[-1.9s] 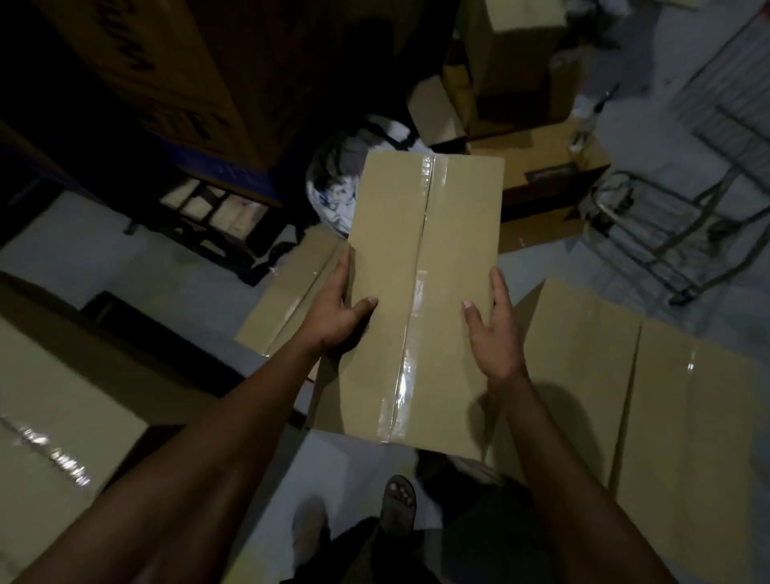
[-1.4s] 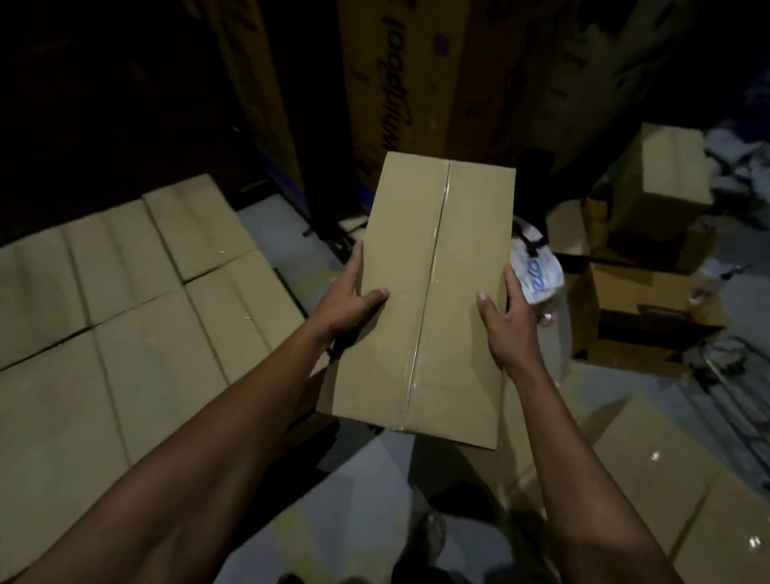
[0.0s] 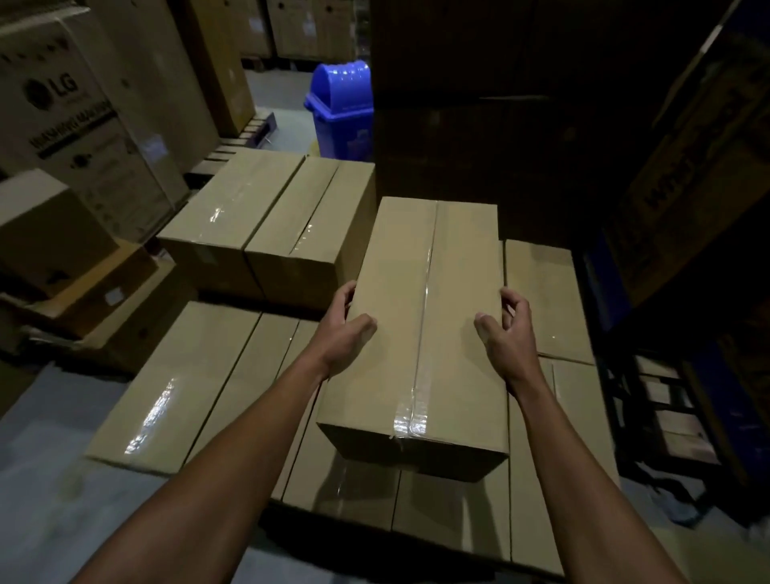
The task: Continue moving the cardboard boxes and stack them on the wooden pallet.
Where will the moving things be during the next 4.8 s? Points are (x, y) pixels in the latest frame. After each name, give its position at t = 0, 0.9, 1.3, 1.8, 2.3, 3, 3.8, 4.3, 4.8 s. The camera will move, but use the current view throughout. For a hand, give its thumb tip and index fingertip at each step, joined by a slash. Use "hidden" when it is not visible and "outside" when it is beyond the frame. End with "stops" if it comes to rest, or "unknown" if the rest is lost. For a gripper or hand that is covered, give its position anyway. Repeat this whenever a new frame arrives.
taped brown cardboard box: (423, 309) (403, 202) (397, 222) (392, 219) (389, 215) (390, 213) (393, 218) (393, 218) hidden
left hand: (374, 322)/(359, 285) (377, 202)/(366, 177) (373, 221)/(364, 201) (364, 254)/(359, 227) (348, 277)/(350, 235) (345, 277)/(348, 236) (382, 277)/(378, 254) (523, 448)/(517, 422) outside
right hand: (480, 317)/(502, 290) (429, 210)/(446, 193) (421, 225)/(434, 211) (415, 244)/(428, 232) (413, 244)/(427, 230) (413, 241)/(427, 230) (445, 307)/(453, 297) (589, 513)/(592, 502) outside

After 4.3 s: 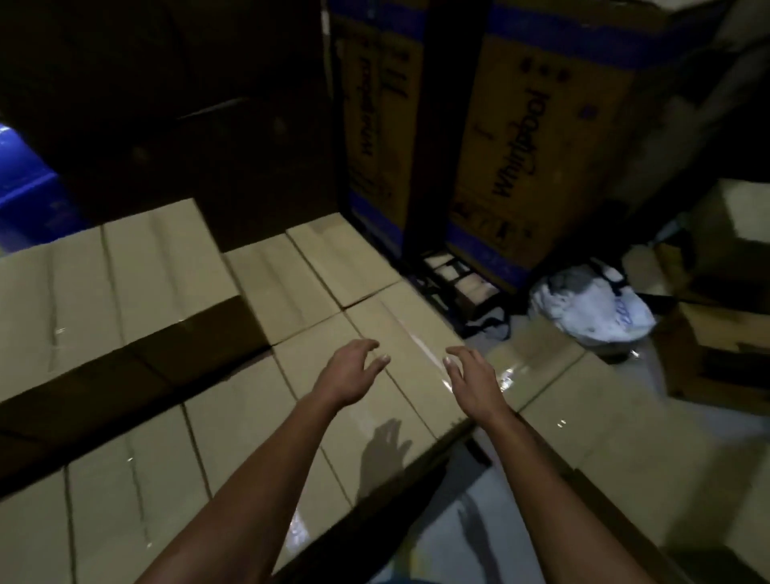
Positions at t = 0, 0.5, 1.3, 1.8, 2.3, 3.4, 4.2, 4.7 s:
taped brown cardboard box: hidden outside outside outside outside outside outside (767, 372)
left hand: (388, 355)/(377, 344) (668, 460)/(645, 438) outside outside outside outside outside (759, 362)/(711, 311)
right hand: (447, 361)/(446, 355) (746, 502)/(738, 490) outside outside outside outside outside outside

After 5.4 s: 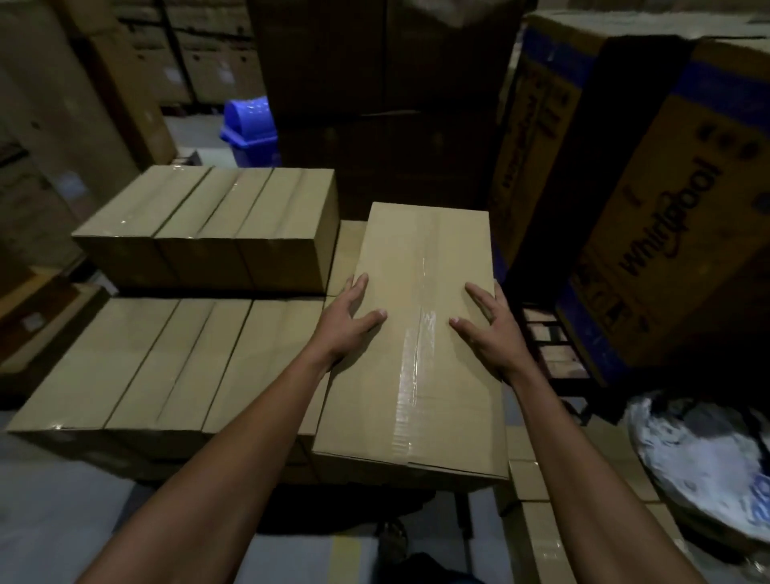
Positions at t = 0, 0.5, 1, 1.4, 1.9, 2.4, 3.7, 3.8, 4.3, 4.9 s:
taped brown cardboard box: (419, 328) (395, 252) (383, 221) (366, 202) (366, 201) (361, 212) (357, 204) stops
left hand: (386, 312)/(366, 274) (366, 237)/(347, 213) (357, 208)/(344, 190) (343, 186)/(331, 173) (345, 187)/(334, 176) (335, 211)/(325, 200) (322, 251)/(321, 216) stops
right hand: (450, 321)/(466, 283) (416, 244)/(425, 220) (403, 213)/(413, 195) (383, 193)/(392, 176) (378, 194)/(385, 181) (378, 209)/(391, 200) (376, 204)/(393, 204) (371, 207)/(393, 202) (369, 208)/(393, 201) (362, 221)/(373, 213)

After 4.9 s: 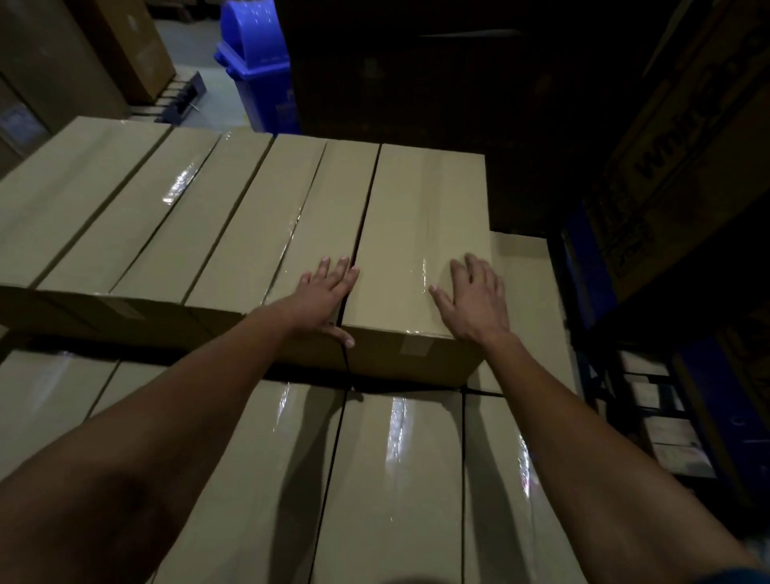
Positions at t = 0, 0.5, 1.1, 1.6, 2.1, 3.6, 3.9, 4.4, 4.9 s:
left hand: (354, 343)/(353, 266) (413, 439)/(390, 372) outside unknown
right hand: (435, 286)/(456, 263) (526, 446)/(520, 415) outside unknown

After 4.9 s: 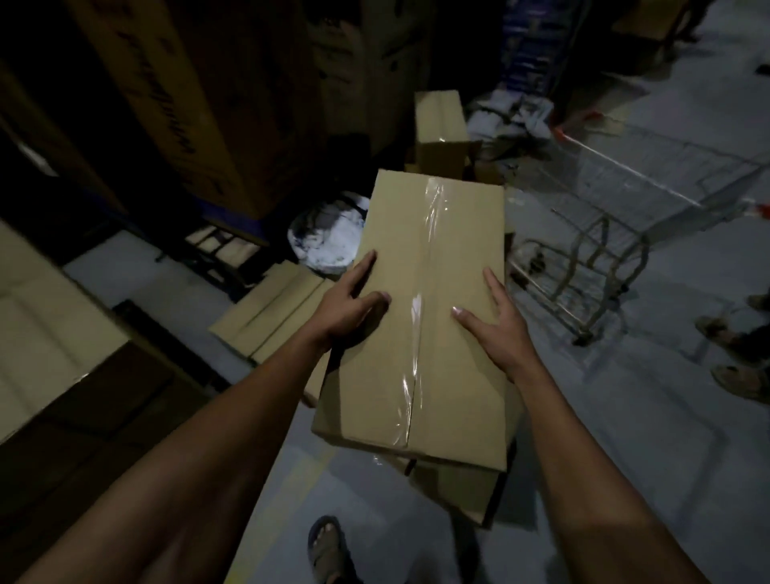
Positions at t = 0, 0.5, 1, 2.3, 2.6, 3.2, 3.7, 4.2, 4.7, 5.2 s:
taped brown cardboard box: (419, 313) (177, 312) outside outside outside outside outside outside stops
left hand: (383, 297)/(374, 255) (74, 319)/(45, 272) outside outside outside outside outside outside outside outside
right hand: (455, 311)/(488, 266) (176, 297)/(206, 237) outside outside outside outside outside outside outside outside

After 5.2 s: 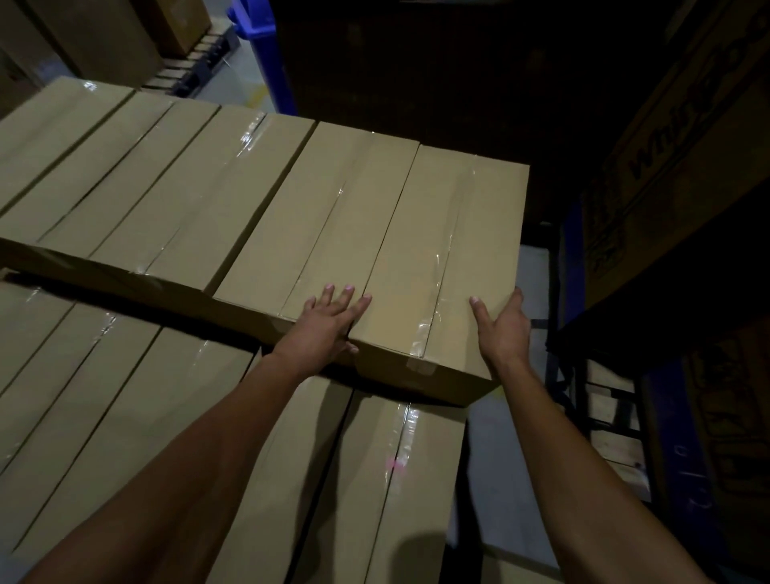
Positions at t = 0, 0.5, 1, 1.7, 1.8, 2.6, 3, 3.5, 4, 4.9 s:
left hand: (354, 347)/(365, 291) (354, 348)/(365, 291) (354, 348)/(365, 291) (388, 437)/(377, 381) (407, 485)/(405, 429) outside unknown
right hand: (476, 297)/(515, 288) (482, 295)/(515, 285) (484, 297)/(521, 283) (516, 508)/(535, 479) outside/(541, 551) outside unknown

